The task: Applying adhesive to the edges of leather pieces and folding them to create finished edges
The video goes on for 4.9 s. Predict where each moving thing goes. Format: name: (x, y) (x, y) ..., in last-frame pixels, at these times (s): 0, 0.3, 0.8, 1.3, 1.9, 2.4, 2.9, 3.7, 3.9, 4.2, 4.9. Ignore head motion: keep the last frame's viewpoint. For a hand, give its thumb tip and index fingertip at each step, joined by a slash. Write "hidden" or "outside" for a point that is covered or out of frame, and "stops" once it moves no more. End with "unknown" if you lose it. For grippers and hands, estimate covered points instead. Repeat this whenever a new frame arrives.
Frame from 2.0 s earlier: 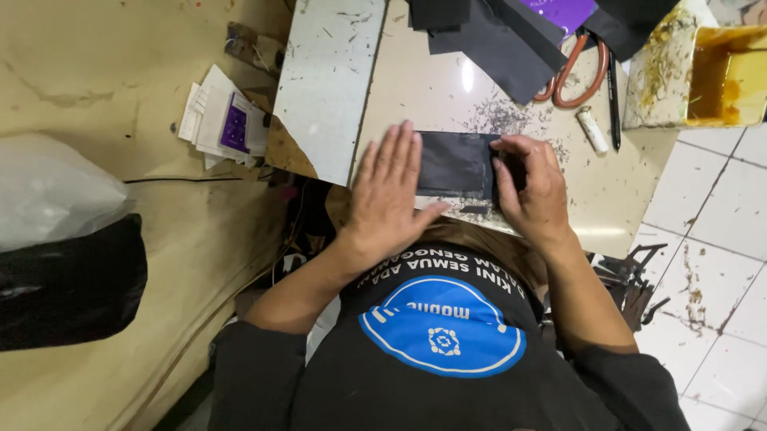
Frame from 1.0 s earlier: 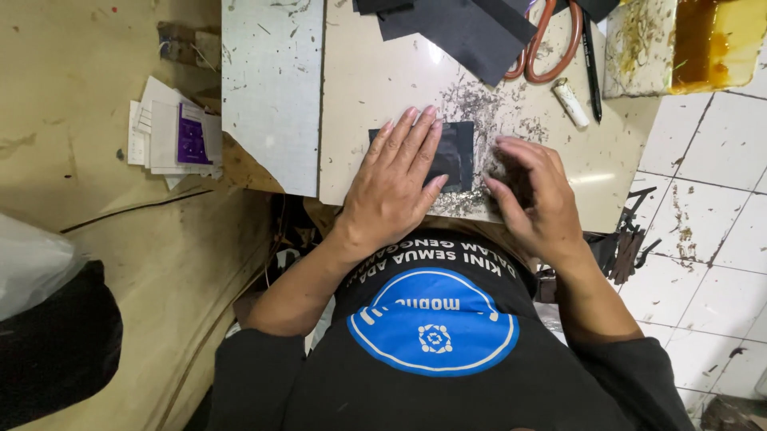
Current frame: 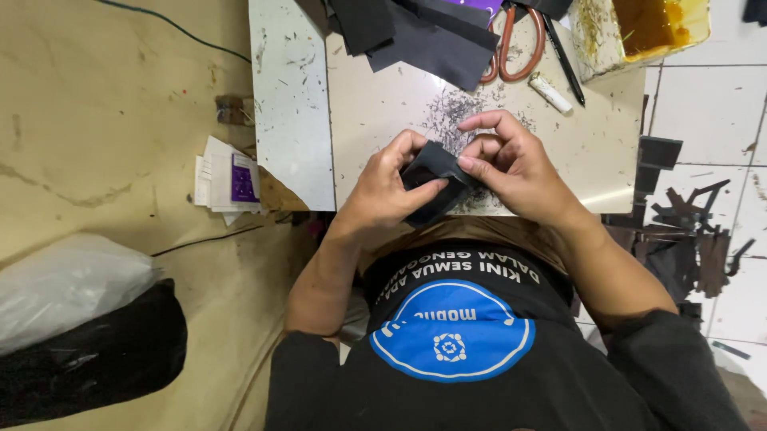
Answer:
black leather wallet panel: (434, 183) (439, 189) (438, 188) (441, 187) (420, 151) (411, 152) (415, 151) (416, 150) (418, 148) (417, 149) (411, 149)
small white glue applicator: (550, 93) (550, 93) (550, 93) (550, 93) (550, 93) (550, 93) (536, 85) outside outside outside (461, 100)
left hand: (445, 188)/(433, 157) (447, 189)/(448, 167) (454, 196)/(457, 171) (449, 201)/(443, 189) (458, 180)/(441, 104) (463, 218)/(413, 126) (465, 203)/(427, 125) (408, 162)/(403, 130) (408, 163)/(407, 134) (406, 163)/(410, 139) (423, 173)/(430, 137)
right hand: (463, 163)/(461, 122) (462, 158)/(462, 117) (459, 156)/(460, 116) (456, 158)/(460, 112) (462, 146)/(465, 105) (431, 192)/(422, 135) (534, 107)/(541, 68) outside outside outside (449, 111)/(450, 93)

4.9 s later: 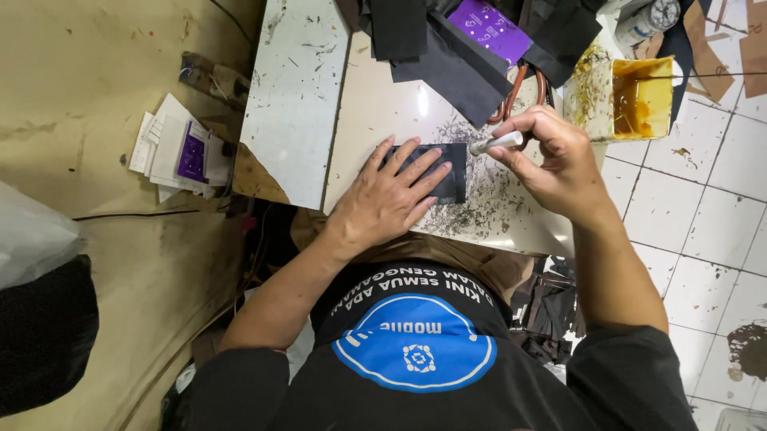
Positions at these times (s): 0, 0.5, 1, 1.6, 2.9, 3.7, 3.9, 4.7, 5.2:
small white glue applicator: (499, 142) (459, 142) (452, 148) (450, 168) (460, 198) (470, 182) (452, 144) (457, 155) (445, 164)
left hand: (435, 199)/(449, 167) (422, 188)/(419, 164) (419, 189)/(419, 166) stops
right hand: (486, 150)/(492, 134) (457, 147)/(457, 138) (446, 150)/(447, 142) (446, 171)/(447, 166) (466, 197)/(456, 193) (473, 182)/(467, 176) (454, 148)/(454, 137) (460, 159)/(458, 152) (446, 166)/(445, 161)

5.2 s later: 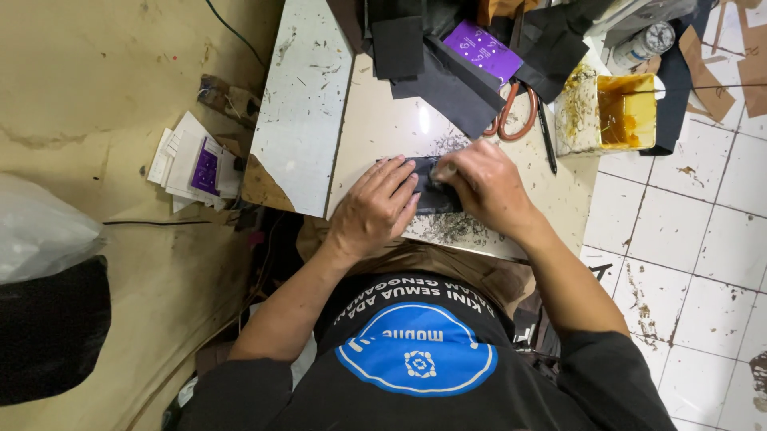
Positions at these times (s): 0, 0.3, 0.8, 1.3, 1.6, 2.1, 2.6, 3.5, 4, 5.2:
black leather wallet panel: (424, 184) (426, 184) (425, 184) (425, 185) (424, 185) (441, 196) stops
small white glue applicator: (443, 175) (449, 172) (461, 191) (463, 202) (467, 213) (545, 177) (538, 172) (545, 178) (545, 178) hidden
black lining fabric sheet: (453, 95) (453, 95) (453, 95) (453, 95) (453, 95) (453, 95) (453, 95) (462, 99) (457, 96) (358, 152)
black lining fabric strip: (465, 74) (465, 74) (465, 74) (465, 74) (465, 74) (465, 74) (465, 74) (465, 74) (473, 82) (446, 145)
left hand: (415, 198)/(415, 179) (417, 196)/(416, 178) (417, 197)/(416, 178) (416, 197)/(417, 178) (417, 197)/(416, 178) (437, 227)/(430, 206) (438, 237)/(431, 215) (459, 117)/(457, 91) (457, 121)/(454, 102) (342, 157)/(354, 143)
right hand: (444, 177)/(442, 172) (449, 176)/(447, 168) (458, 193)/(462, 192) (462, 202)/(459, 198) (467, 212)/(460, 206) (533, 177)/(536, 168) (523, 186)/(522, 168) (531, 187)/(536, 174) (530, 187)/(533, 175) (472, 173)/(476, 142)

